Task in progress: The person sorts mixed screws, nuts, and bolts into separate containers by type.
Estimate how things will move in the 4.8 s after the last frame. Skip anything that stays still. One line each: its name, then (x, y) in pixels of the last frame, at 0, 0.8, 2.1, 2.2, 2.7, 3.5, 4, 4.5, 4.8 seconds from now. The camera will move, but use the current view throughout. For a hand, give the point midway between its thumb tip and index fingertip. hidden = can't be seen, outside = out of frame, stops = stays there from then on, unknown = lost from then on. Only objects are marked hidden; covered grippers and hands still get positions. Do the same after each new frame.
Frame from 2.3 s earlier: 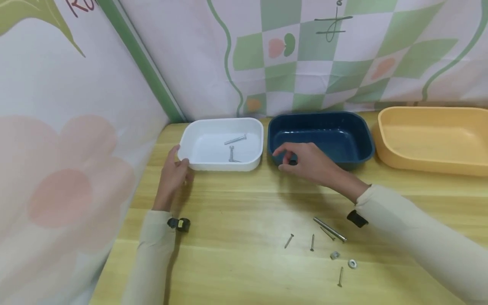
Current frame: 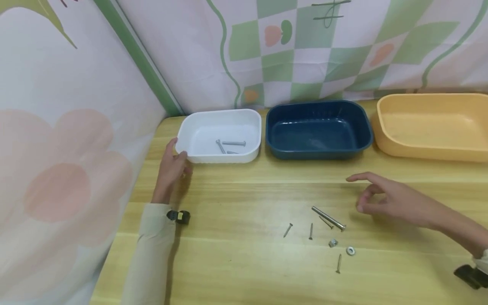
long thick silver bolt: (329, 218) (329, 218) (327, 216) (327, 215) (321, 210) (298, 184) (278, 163) (259, 153) (251, 149)
right hand: (362, 192) (353, 208) (341, 220) (340, 220) (338, 213) (315, 186) (294, 166) (277, 155) (269, 151)

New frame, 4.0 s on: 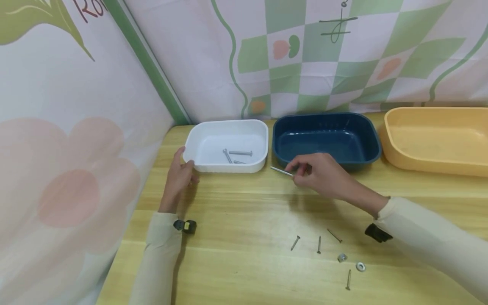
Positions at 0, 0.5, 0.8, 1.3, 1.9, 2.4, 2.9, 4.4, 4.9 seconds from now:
long thick silver bolt: (284, 172) (266, 162) (259, 158) (246, 157) (240, 157) (243, 160) stops
left hand: (197, 153) (197, 154) (197, 153) (197, 153) (197, 153) (197, 153) (197, 154) (282, 146) (287, 148)
right hand: (301, 175) (284, 164) (275, 160) (262, 159) (255, 159) (256, 157) (273, 155) (332, 180) (356, 189)

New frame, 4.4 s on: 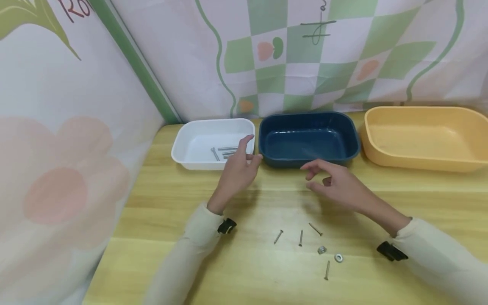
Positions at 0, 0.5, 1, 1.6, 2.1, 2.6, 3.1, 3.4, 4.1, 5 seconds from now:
thin dark screw: (316, 230) (316, 230) (316, 230) (316, 230) (316, 230) (316, 230) (315, 226) (315, 224) (312, 203) (324, 149)
right hand: (313, 176) (336, 184) (359, 194) (360, 203) (345, 213) (328, 218) (322, 222) (323, 224) (325, 204) (333, 149)

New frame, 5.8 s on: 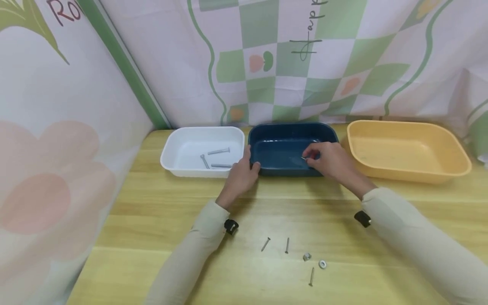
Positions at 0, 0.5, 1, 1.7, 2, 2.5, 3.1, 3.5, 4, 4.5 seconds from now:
right hand: (316, 159) (316, 159) (318, 161) (340, 192) (347, 201) (352, 218) (336, 241) (322, 254) (321, 257) (320, 263)

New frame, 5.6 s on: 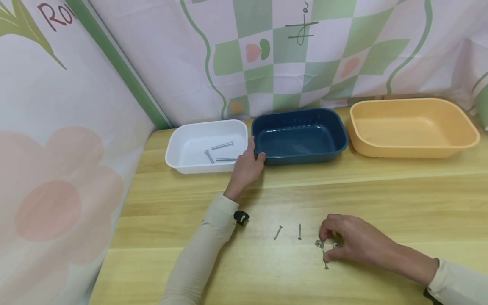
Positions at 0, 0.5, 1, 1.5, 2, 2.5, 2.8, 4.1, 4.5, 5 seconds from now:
thin silver screw: (325, 260) (324, 259) (326, 253) (326, 246) (325, 245) (323, 237) (320, 224) (305, 147) (302, 143) (281, 143)
right hand: (331, 250) (331, 256) (334, 256) (336, 248) (336, 246) (334, 239) (332, 226) (312, 146) (310, 142) (305, 142)

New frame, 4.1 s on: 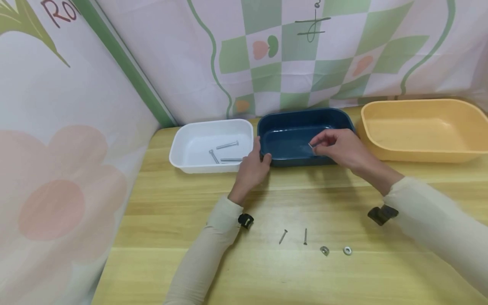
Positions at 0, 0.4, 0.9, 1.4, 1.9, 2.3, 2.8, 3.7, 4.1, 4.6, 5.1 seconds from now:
thin silver screw: (313, 148) (310, 145) (288, 144) hidden hidden hidden hidden hidden hidden hidden hidden
right hand: (321, 148) (318, 144) (314, 144) (310, 161) (323, 178) (342, 193) (342, 216) (323, 228) (318, 232) (315, 232) (315, 235)

